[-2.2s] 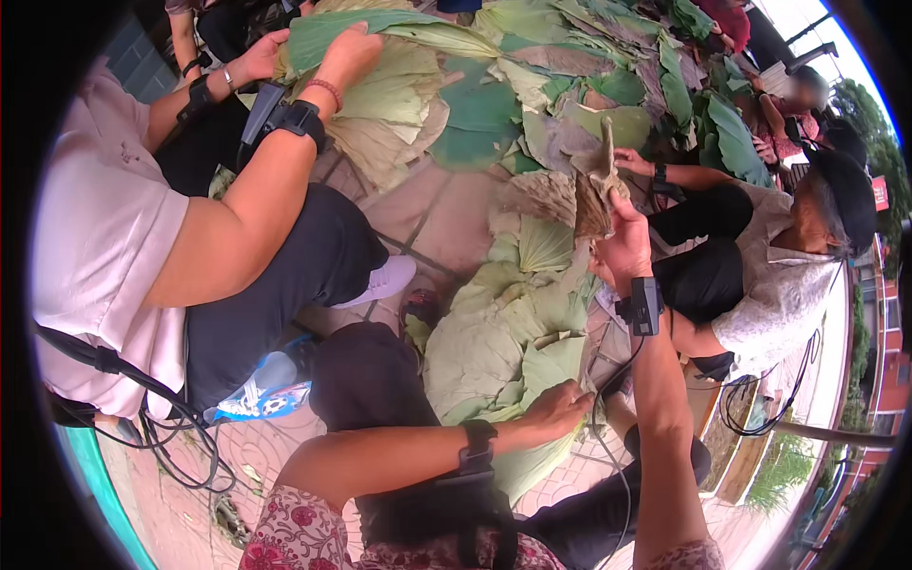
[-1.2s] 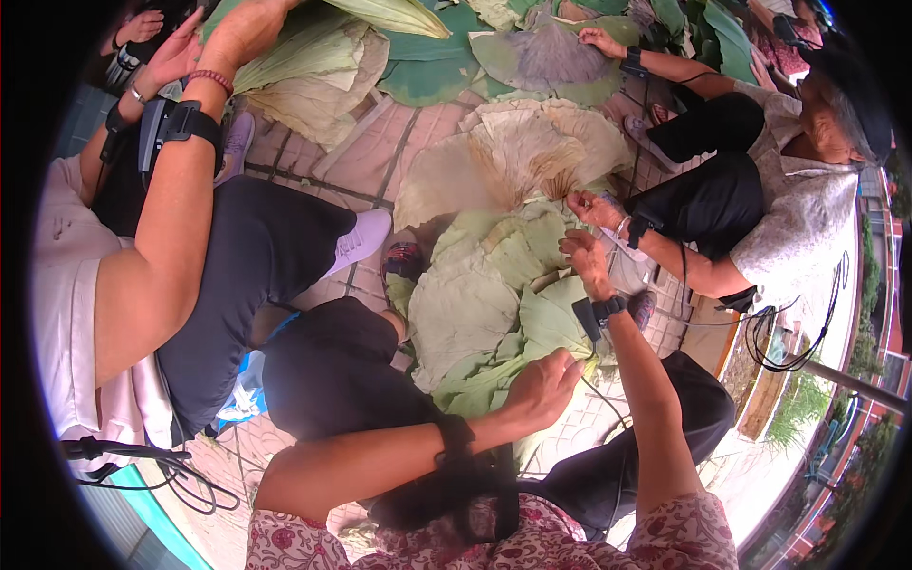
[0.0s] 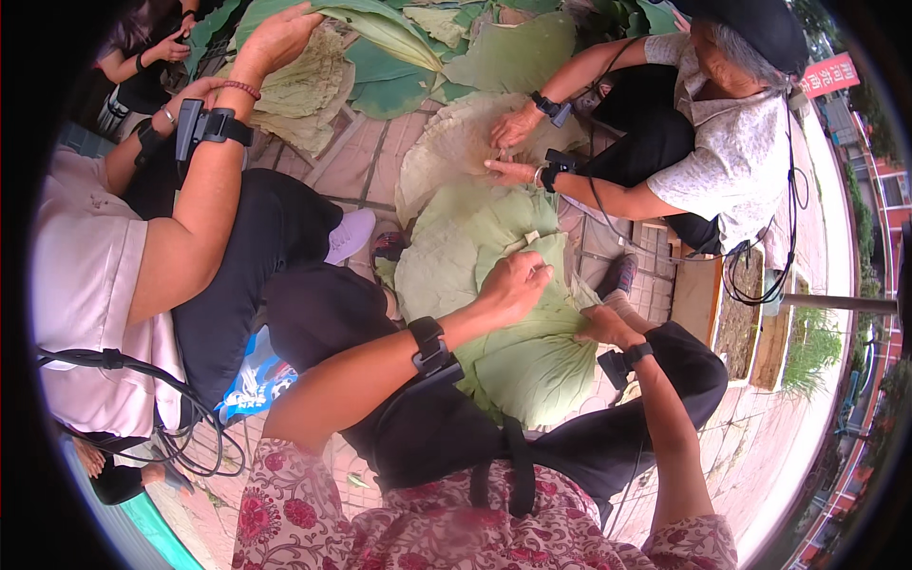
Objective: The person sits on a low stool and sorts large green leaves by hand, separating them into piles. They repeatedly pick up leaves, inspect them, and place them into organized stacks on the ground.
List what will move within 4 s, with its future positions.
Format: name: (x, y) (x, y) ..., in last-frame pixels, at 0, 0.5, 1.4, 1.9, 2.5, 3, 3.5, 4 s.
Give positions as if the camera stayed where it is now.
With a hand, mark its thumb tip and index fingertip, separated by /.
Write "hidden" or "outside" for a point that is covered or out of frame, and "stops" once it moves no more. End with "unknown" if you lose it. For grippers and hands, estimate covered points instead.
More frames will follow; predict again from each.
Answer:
large pale green lotus leaf: (534, 363) (457, 175) (402, 43) (489, 124) (483, 135) (483, 135) (483, 135) hidden
small pale green lotus leaf: hidden hidden (537, 288) (537, 288) (537, 288) (537, 288) (539, 295) (560, 318)
left hand: (546, 272)/(535, 279) (564, 280)/(551, 288) (566, 328)/(558, 328) (561, 341)/(557, 338) (547, 328)/(549, 322) (489, 316)/(499, 309) (482, 314)/(493, 308) (488, 306)/(499, 297)
right hand: (580, 334)/(583, 325) (612, 126)/(597, 119) (529, 15)/(520, 14) (527, 172)/(523, 173) (550, 244)/(547, 243) (568, 324)/(572, 320) (561, 308)/(573, 297) (608, 287)/(604, 288)

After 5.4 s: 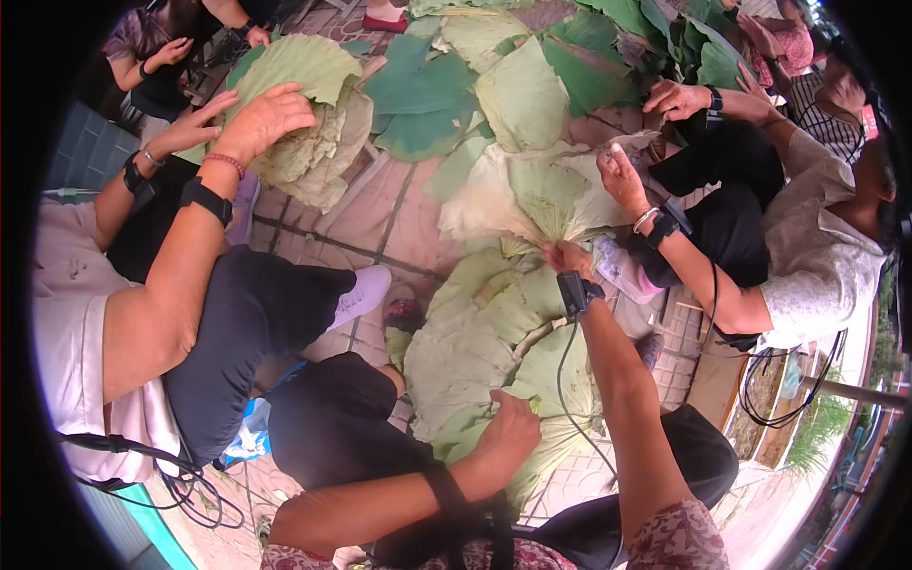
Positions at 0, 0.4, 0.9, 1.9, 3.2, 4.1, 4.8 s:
small pale green lotus leaf: (553, 197) (587, 193) (587, 193) (587, 193) hidden hidden hidden
small bright green lotus leaf: hidden hidden (501, 453) (604, 376) (609, 406) (581, 148) (551, 223)
ribbed pale green lotus leaf: hidden hidden hidden hidden (538, 409) (487, 356) (572, 408)
left hand: (514, 430)/(514, 418) (504, 415)/(509, 400) (513, 392)/(518, 380) (498, 383)/(471, 333) (535, 343)/(523, 328) (573, 426)/(553, 419) (567, 368)/(563, 364)
right hand: (560, 242)/(556, 243) (555, 293)/(549, 291) (532, 413)/(526, 403) (600, 362)/(598, 352) (670, 376)/(660, 374) (591, 191)/(585, 188) (635, 359)/(623, 354)

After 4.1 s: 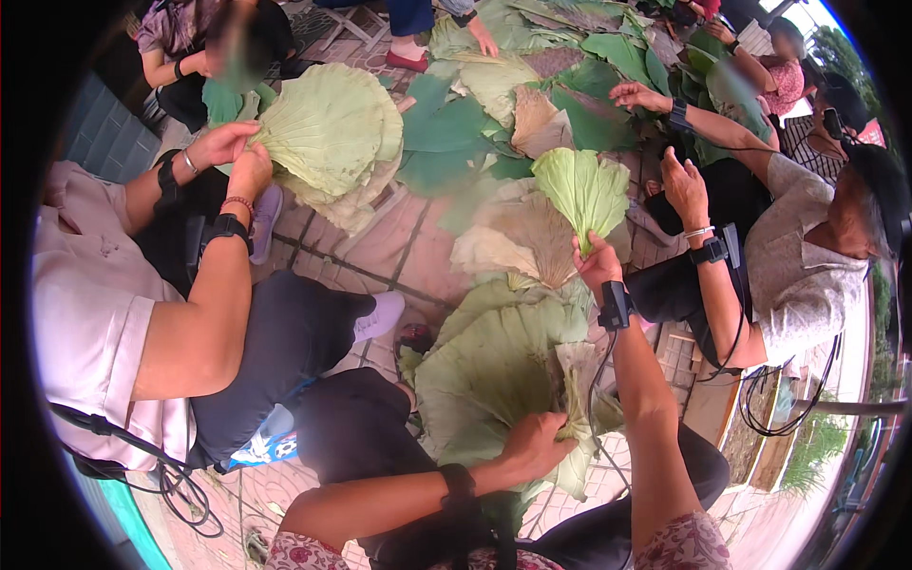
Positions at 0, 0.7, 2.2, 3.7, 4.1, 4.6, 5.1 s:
small bright green lotus leaf: (581, 192) (554, 259) (554, 259) (554, 259) (554, 259) hidden hidden
ribbed pale green lotus leaf: (496, 378) (577, 423) (537, 365) (531, 229) (545, 140) (549, 223) (542, 235)
left hand: (575, 441)/(556, 435) (571, 383)/(567, 381) (569, 380)/(553, 403) (625, 414)/(627, 368) (560, 433)/(581, 383) (551, 439)/(579, 389) (560, 405)/(576, 360)
right hand: (588, 231)/(583, 228) (630, 380)/(618, 377) (577, 429)/(579, 404) (592, 252)/(592, 241) (589, 154)/(587, 156) (562, 270)/(561, 272) (585, 362)/(560, 359)

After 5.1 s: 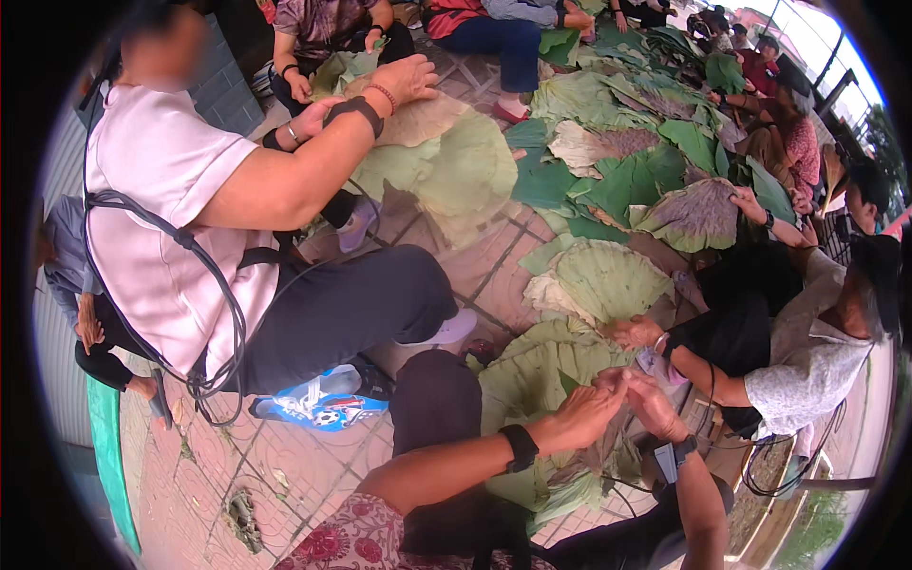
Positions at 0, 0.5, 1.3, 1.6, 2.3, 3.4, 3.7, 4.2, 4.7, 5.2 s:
folded light green lotus leaf: hidden (554, 487) (524, 494) (558, 462) (638, 265) (614, 301) (614, 301) (614, 301) (614, 301) hidden
olive green lotus leaf: hidden hidden hidden hidden hidden (551, 437) (562, 428) (590, 398) (637, 259) (609, 281)
left hand: (599, 415)/(619, 377) (599, 415)/(612, 389) (587, 422)/(600, 405) (581, 405)/(601, 391) (594, 435)/(593, 431) (554, 391)/(561, 393) (545, 384)/(554, 386) (540, 394)/(551, 396) (556, 404)/(563, 396) (543, 416)/(555, 403)
right hand: (627, 376)/(607, 375) (626, 427)/(628, 396) (595, 440)/(588, 426) (633, 388)/(628, 381) (661, 311)/(657, 308) (559, 441)/(573, 439) (577, 439)/(580, 436) (623, 392)/(624, 387) (671, 264)/(668, 252) (632, 323)/(629, 327)

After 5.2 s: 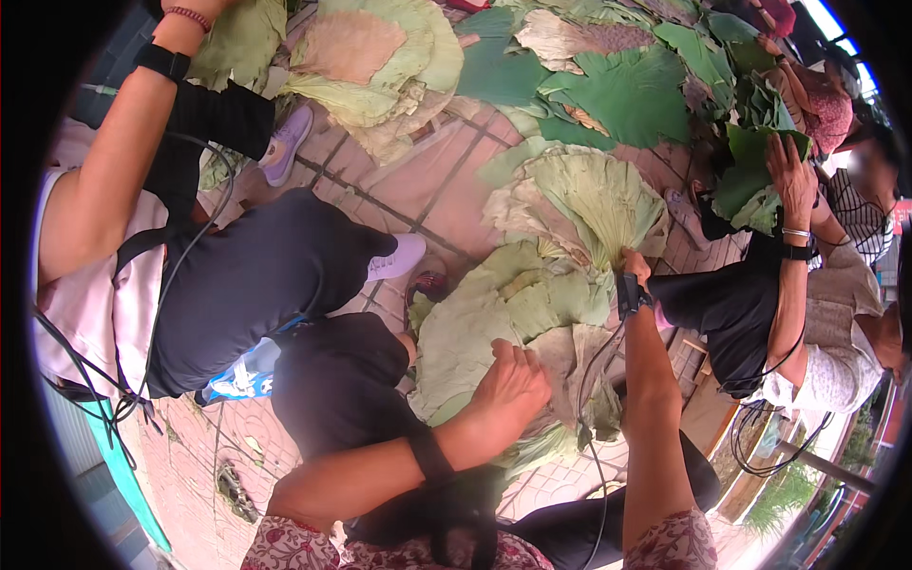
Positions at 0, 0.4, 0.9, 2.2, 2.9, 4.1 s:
withered grey-beige lotus leaf: (574, 368) (574, 368) (559, 393) (506, 456) (558, 376) (550, 351)
dried brown lotus leaf: hidden hidden hidden hidden (584, 373) (526, 263)
left hand: (506, 393)/(522, 377) (511, 382)/(528, 368) (515, 373)/(531, 370) (540, 448)/(558, 419) (558, 376)/(547, 368) (511, 293)/(478, 295)
right hand: (623, 246)/(620, 250) (614, 319)/(611, 317) (575, 394)/(585, 393) (546, 439)/(540, 428) (525, 407)/(530, 402) (585, 297)/(581, 291)

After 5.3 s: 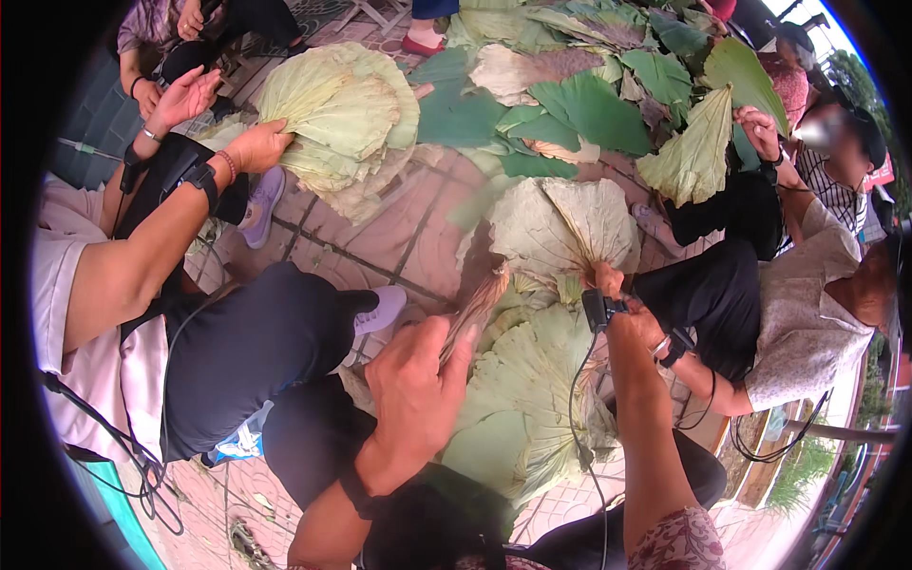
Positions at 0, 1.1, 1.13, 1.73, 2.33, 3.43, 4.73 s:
withered grey-beige lotus leaf: (563, 228) (562, 297) (562, 297) (562, 297) (562, 297) hidden hidden
dried brown lotus leaf: (477, 306) outside outside outside (550, 381) (575, 230) (556, 286)
left hand: (467, 336)/(446, 344) (534, 396)/(530, 392) (533, 399)/(532, 395) (531, 411)/(541, 391) (543, 431)/(560, 415) (549, 436)/(561, 415) (516, 400)/(527, 402)
right hand: (595, 257)/(591, 264) (562, 392)/(566, 365) (560, 398)/(564, 373) (583, 401)/(584, 404) (626, 270)/(631, 278) (596, 280)/(602, 277) (519, 462)/(531, 457)

